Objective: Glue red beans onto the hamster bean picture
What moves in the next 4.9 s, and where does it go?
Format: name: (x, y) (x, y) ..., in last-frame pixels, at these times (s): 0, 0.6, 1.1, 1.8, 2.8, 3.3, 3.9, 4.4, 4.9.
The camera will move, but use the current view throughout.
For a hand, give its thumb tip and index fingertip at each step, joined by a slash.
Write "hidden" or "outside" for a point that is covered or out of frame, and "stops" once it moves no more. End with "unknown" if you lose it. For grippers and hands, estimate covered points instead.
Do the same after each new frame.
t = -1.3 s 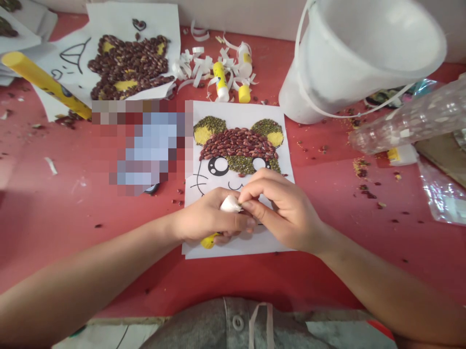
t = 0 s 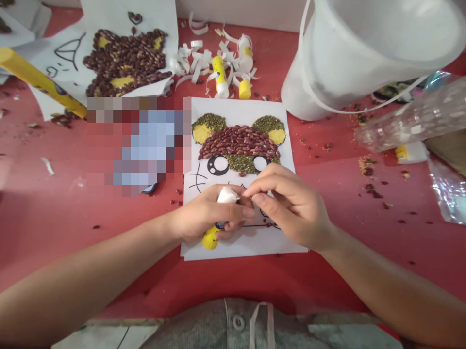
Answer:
yellow glue stick: (219, 221) (223, 220) (223, 221) (222, 219) (225, 221) (225, 221) (223, 220) (207, 207) (205, 205)
small single bean: (242, 196) (242, 201) (245, 212) (263, 188) (248, 171) (247, 168) hidden hidden hidden
left hand: (256, 215)/(244, 216) (251, 224)/(251, 229) (247, 229)/(249, 231) (255, 223)/(249, 229) (258, 226)/(251, 235) (258, 227)/(251, 236) (258, 225)/(250, 234) (231, 185)/(238, 190) (215, 168)/(251, 162)
right hand: (254, 195)/(244, 200) (255, 198)/(246, 204) (250, 208)/(253, 218) (265, 183)/(266, 191) (253, 170)/(251, 179) (256, 168)/(249, 174) (264, 171)/(246, 169) (268, 164)/(276, 171) (266, 179)/(263, 186)

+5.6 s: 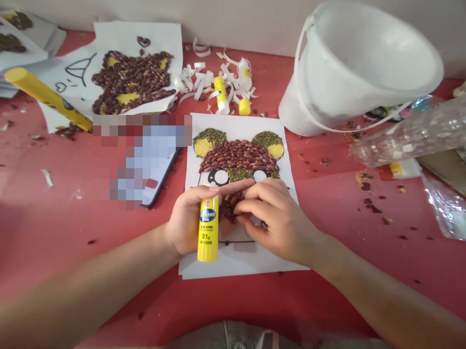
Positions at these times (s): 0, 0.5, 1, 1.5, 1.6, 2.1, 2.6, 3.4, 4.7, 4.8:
yellow glue stick: (208, 225) (211, 229) (219, 238) (223, 240) (223, 241) (223, 241) (222, 240) (221, 243) (218, 242) (217, 239)
handful of red beans: (229, 206) (232, 211) (236, 234) hidden hidden hidden hidden hidden hidden hidden
small single bean: hidden hidden (252, 202) (241, 216) (242, 218) (243, 221) (243, 219) (276, 181) (270, 182) hidden
left hand: (221, 188)/(228, 201) (227, 193)/(251, 196) (253, 222)/(257, 224) (266, 246)/(249, 251) (267, 247)/(249, 253) (263, 244)/(251, 251) (263, 244)/(251, 250) (265, 246)/(250, 250) (258, 238)/(245, 242) (252, 228)/(246, 236)
right hand: (241, 211)/(237, 216) (242, 214)/(241, 222) (258, 201)/(259, 210) (247, 211)/(248, 224) (246, 213)/(249, 226) (247, 214)/(251, 230) (247, 215)/(252, 231) (281, 183)/(279, 184) (274, 183)/(274, 182) (277, 181)/(280, 182)

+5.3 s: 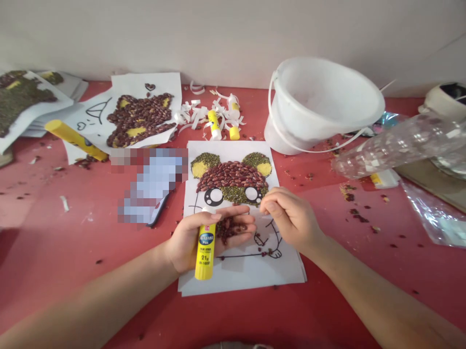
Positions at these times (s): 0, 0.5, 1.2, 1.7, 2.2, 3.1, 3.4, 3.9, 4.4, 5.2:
yellow glue stick: (206, 246) (205, 245) (213, 252) (218, 255) (220, 254) (221, 258) stops
handful of red beans: (229, 229) (225, 228) (229, 238) (242, 241) hidden hidden hidden hidden hidden hidden
small single bean: hidden hidden hidden (238, 222) (233, 229) (233, 238) (232, 237) (235, 242) (234, 243) (236, 247)
left hand: (221, 218)/(248, 211) (212, 213)/(239, 210) (223, 223)/(234, 226) (244, 242)/(255, 242) (255, 252)/(241, 259) (257, 268)/(245, 270) (256, 267)/(245, 269) (257, 272)/(245, 275) (260, 272)/(242, 273) (258, 274)/(246, 275)
right hand: (265, 203)/(265, 216) (239, 225)/(231, 231) (232, 230)/(228, 232) (244, 218)/(241, 225) (235, 225)/(237, 234) (240, 229)/(239, 233) (242, 228)/(238, 232) (240, 235)/(239, 245) (239, 237)/(238, 247) (239, 240)/(240, 250)

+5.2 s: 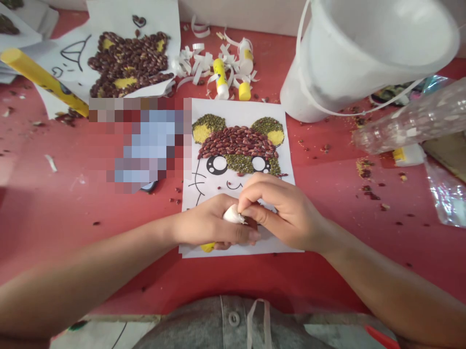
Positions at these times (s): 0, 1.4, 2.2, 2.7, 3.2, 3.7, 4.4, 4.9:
yellow glue stick: (224, 226) (223, 225) (206, 206) (207, 209) (215, 216) (218, 220) (220, 220) (223, 221)
handful of red beans: hidden hidden (230, 191) (230, 194) (240, 205) hidden hidden hidden
small single bean: (239, 212) (246, 171) hidden hidden hidden hidden hidden hidden
small single bean: hidden hidden hidden hidden (247, 184) (238, 198) stops
left hand: (261, 240)/(247, 241) (264, 237)/(249, 238) (221, 175)/(252, 171) (220, 182)/(252, 173) (244, 205)/(261, 201) (256, 213)/(246, 219) (255, 219)/(237, 224) (258, 222)/(240, 227)
right hand: (243, 205)/(243, 215) (250, 171)/(248, 174) (269, 175)/(263, 181) (246, 190)/(243, 195) (251, 182)/(250, 189) (249, 194)/(245, 202) (248, 195)/(240, 204) (248, 193)/(241, 204)

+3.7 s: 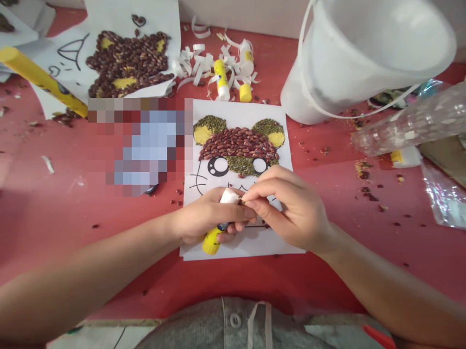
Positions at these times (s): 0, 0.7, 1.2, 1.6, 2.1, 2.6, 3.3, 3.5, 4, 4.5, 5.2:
small single bean: (242, 201) (241, 202) (240, 200) (252, 190) (254, 175) (253, 172) hidden hidden hidden hidden hidden
left hand: (259, 215)/(249, 221) (257, 221)/(240, 227) (260, 224)/(243, 230) (260, 227)/(254, 225) (263, 227)/(254, 227) (262, 226)/(254, 228) (254, 214)/(253, 214) (255, 219)/(253, 216) (258, 222)/(244, 226) (258, 225)/(242, 225) (253, 231)/(245, 229)
right hand: (252, 197)/(248, 205) (251, 198)/(243, 206) (252, 196)/(244, 206) (253, 183)/(256, 194) (257, 174)/(256, 179) (258, 171)/(255, 177) (268, 167)/(262, 169) (256, 183)/(252, 189) (249, 194)/(245, 203) stops

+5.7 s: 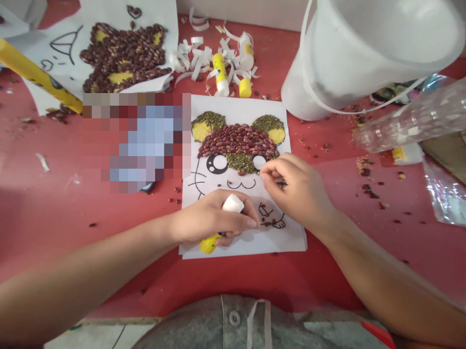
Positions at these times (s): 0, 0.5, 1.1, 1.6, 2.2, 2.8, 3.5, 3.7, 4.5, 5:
yellow glue stick: (221, 222) (222, 222) (221, 222) (217, 217) (208, 206) (208, 208) (210, 210) (211, 211) (220, 217) (227, 215)
small single bean: hidden hidden hidden hidden hidden hidden hidden hidden (240, 190) (239, 199)
left hand: (258, 226)/(254, 228) (260, 225)/(253, 227) (259, 225)/(253, 227) (247, 206)/(252, 205) (221, 177)/(253, 165) (220, 180)/(256, 167) (226, 190)/(262, 168) (229, 193)/(265, 168) (262, 208)/(243, 220) (263, 221)/(244, 227)
right hand: (266, 174)/(263, 179) (262, 174)/(258, 180) (261, 173)/(258, 179) (273, 165)/(279, 169) (260, 182)/(252, 183) (254, 181)/(245, 182) (255, 182)/(252, 190) (253, 187)/(252, 194) (244, 186)/(244, 196) (244, 193)/(245, 206)

